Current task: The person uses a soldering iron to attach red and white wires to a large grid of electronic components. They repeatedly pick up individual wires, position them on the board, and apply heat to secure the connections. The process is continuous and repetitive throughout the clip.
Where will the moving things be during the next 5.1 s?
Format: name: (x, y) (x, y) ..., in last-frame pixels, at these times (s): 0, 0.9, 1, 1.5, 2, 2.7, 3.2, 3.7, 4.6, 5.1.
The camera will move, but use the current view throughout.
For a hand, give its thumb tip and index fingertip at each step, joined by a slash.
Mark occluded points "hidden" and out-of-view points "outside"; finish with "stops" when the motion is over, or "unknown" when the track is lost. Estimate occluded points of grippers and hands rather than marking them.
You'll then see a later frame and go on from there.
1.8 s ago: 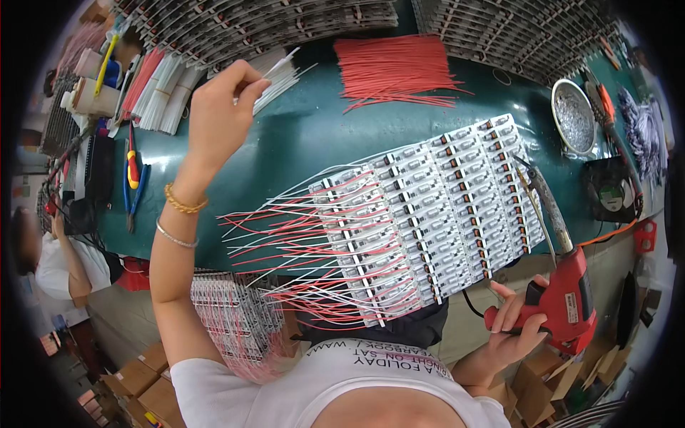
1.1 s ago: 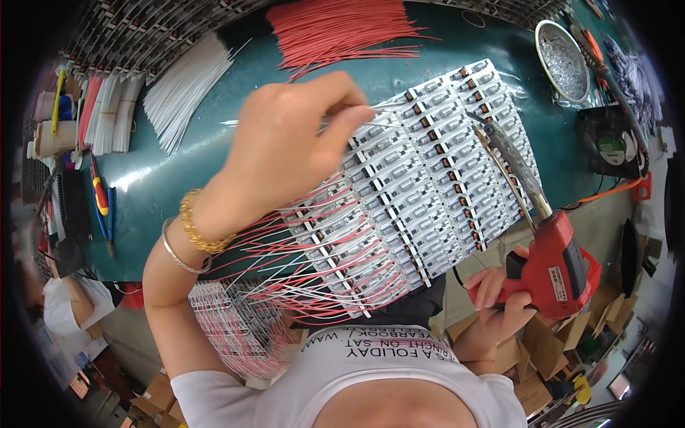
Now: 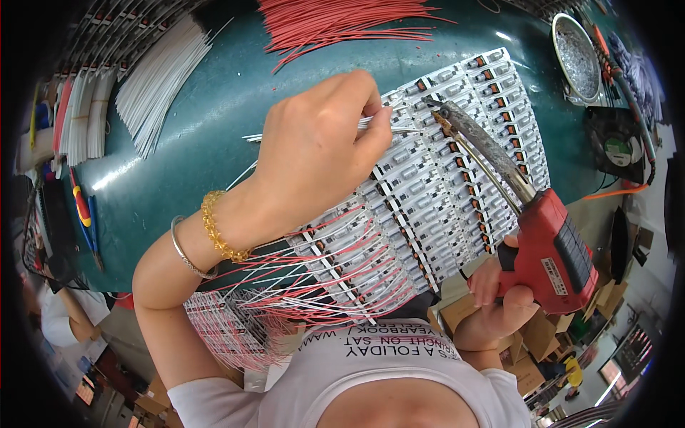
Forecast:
red soldering gun: (546, 238) (534, 240) (533, 242) (547, 252) (531, 254) (527, 255) (541, 263) (528, 267) (541, 279) (526, 285)
small bunch of white wires: (375, 122) (383, 136) (383, 137) (394, 138) (403, 153) (403, 149) (407, 149) (417, 162) (423, 166) (422, 169)
left hand: (380, 112)/(362, 113) (382, 129)/(373, 128) (382, 128)/(372, 127) (390, 137)/(387, 132) (398, 147)/(392, 146) (399, 146)/(389, 145) (396, 146)/(393, 141) (408, 159)/(405, 158) (407, 170)/(408, 163) (407, 169)/(409, 165)
right hand: (525, 296)/(508, 234) (520, 299)/(500, 248) (516, 300)/(499, 245) (530, 309)/(511, 242) (517, 312)/(500, 255) (510, 311)/(500, 249) (522, 320)/(508, 251) (512, 320)/(498, 266) (524, 331)/(509, 266) (505, 334)/(496, 284)

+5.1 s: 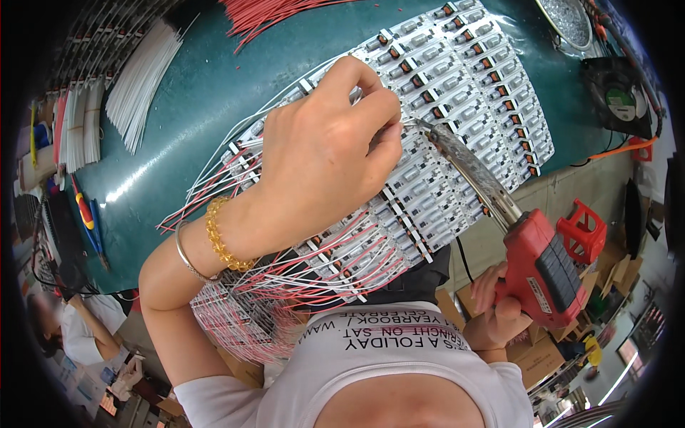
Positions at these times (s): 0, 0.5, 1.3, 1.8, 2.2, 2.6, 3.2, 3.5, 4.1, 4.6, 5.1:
red soldering gun: (535, 253) (532, 248) (545, 260) (536, 268) (541, 256) (546, 249) (556, 264) (549, 281) (536, 278) (546, 281) (542, 287)
small bunch of white wires: (398, 126) (399, 125) (412, 139) (413, 140) (411, 138) hidden hidden hidden hidden hidden hidden
small bunch of white wires: hidden hidden hidden hidden hidden hidden (309, 126) (409, 153) (411, 157) (413, 156) (416, 176)
left hand: (382, 128)/(382, 123) (386, 129)/(384, 121) (394, 144)/(394, 137) (393, 143)/(392, 139) (399, 145)/(394, 139) (154, 73)/(150, 67) (298, 126)/(290, 127) (397, 159)/(391, 160) (399, 160)/(398, 164) (400, 157)/(395, 161) (402, 184)/(391, 193)
right hand: (514, 310)/(502, 253) (512, 302)/(501, 237) (524, 318)/(509, 244) (512, 324)/(505, 258) (514, 312)/(510, 238) (526, 296)/(518, 231) (529, 311)/(524, 246) (526, 330)/(514, 254) (510, 336)/(504, 270) (521, 330)/(511, 257) (516, 334)/(508, 271)

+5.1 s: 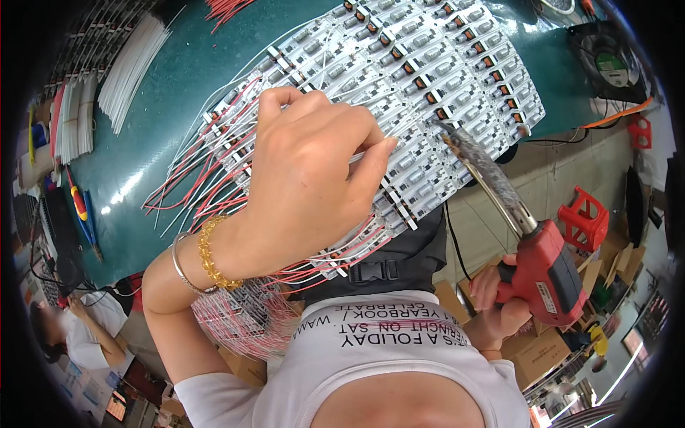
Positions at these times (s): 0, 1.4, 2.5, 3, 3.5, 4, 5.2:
red soldering gun: (545, 261) (538, 267) (542, 275) (542, 279) (556, 275) (560, 261) (550, 286)
small bunch of white wires: (392, 135) (409, 150) (422, 164) (424, 164) hidden hidden hidden
left hand: (378, 145)/(367, 153) (391, 156)/(387, 163) (409, 170)/(404, 179) (411, 168)/(402, 177) (312, 69)/(320, 61) (141, 61)/(140, 59) (380, 188)/(378, 188)
right hand: (519, 314)/(506, 247) (518, 321)/(504, 258) (522, 323)/(513, 252) (517, 327)/(509, 261) (535, 319)/(525, 253) (540, 303)/(528, 240) (528, 332)/(518, 259)

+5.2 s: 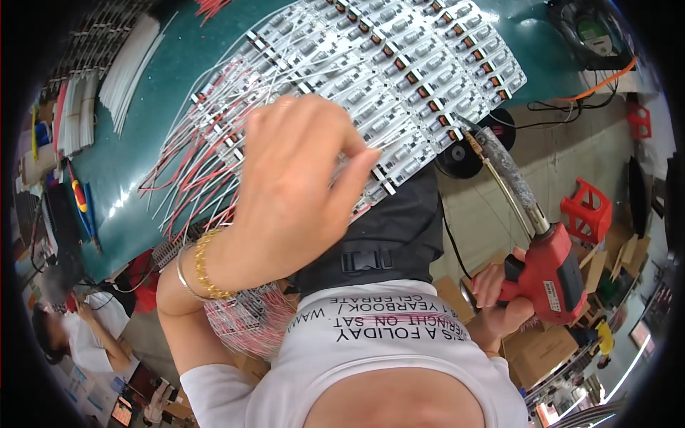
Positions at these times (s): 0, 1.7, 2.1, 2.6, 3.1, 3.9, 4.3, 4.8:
red soldering gun: (550, 263) (529, 276) (538, 275) (628, 236) (616, 200) (548, 93) (509, 84) (512, 93)
small bunch of white wires: (375, 150) (414, 158) (413, 158) hidden hidden hidden hidden hidden
small bunch of red wires: hidden hidden hidden hidden hidden (260, 22) (262, 43) (265, 44)
left hand: (352, 156)/(348, 154) (395, 163)/(389, 171) (395, 164)/(388, 172) (194, 65)/(188, 66) outside (259, 27)/(247, 41) (265, 46)/(249, 58) (265, 50)/(250, 60)
right hand: (529, 314)/(515, 237) (499, 320)/(496, 264) (513, 325)/(505, 251) (620, 245)/(616, 209) unknown

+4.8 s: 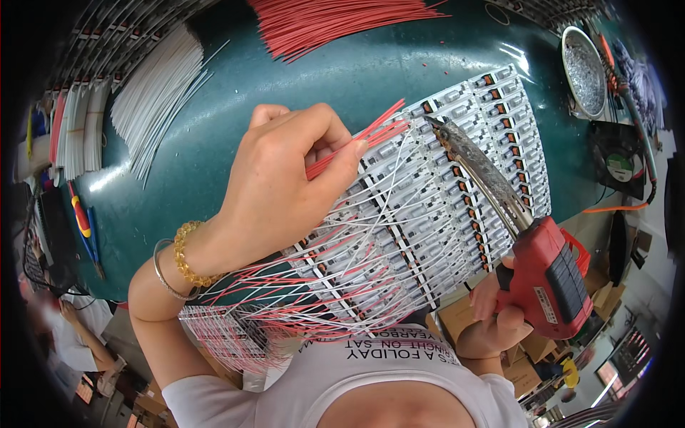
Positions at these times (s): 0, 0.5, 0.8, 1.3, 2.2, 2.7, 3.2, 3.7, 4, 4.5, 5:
red soldering gun: (544, 261) (553, 269) (541, 268) (535, 270) (540, 272) (549, 282) (526, 280) (540, 289) (535, 292) (530, 293) (526, 290)
small bunch of red wires: (353, 143) (365, 141) (367, 161) (372, 161) (368, 157) (389, 169) (379, 174) (380, 165) (394, 188) stops
left hand: (353, 151)/(333, 158) (360, 157)/(343, 160) (366, 169)/(349, 174) (369, 166)/(356, 170) (365, 167)/(350, 168) (385, 179)/(372, 182) (378, 180)/(361, 188) (376, 170)/(360, 176) (386, 192)/(377, 194) stops
right hand: (517, 322)/(513, 249) (523, 324)/(512, 253) (515, 327)/(506, 259) (500, 319)/(505, 269) (508, 324)/(504, 259) (522, 332)/(512, 263) (493, 322)/(496, 278) (511, 341)/(504, 273) (511, 342)/(501, 278) (486, 333)/(499, 286) (500, 339)/(499, 276)

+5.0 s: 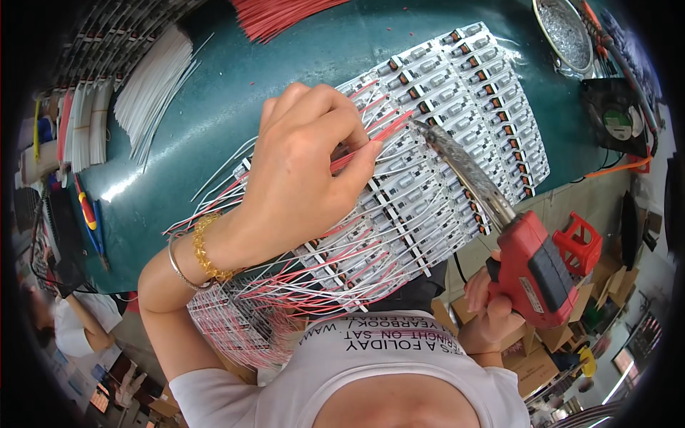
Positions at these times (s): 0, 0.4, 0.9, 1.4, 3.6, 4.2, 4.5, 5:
red soldering gun: (530, 255) (541, 262) (547, 273) (534, 265) (541, 278) (546, 290) (536, 286) (541, 290)
small bunch of red wires: (366, 146) (366, 129) (381, 152) (389, 147) hidden (398, 186) stops
left hand: (362, 149)/(348, 147) (353, 133)/(347, 128) (377, 157)/(364, 166) (379, 152)/(369, 160) unknown
right hand: (505, 310)/(501, 244) (516, 320)/(506, 245) (524, 324)/(511, 254) (502, 309)/(502, 266) (514, 329)/(505, 266) (518, 340)/(512, 271) (508, 328)/(506, 277) (511, 336)/(508, 272)

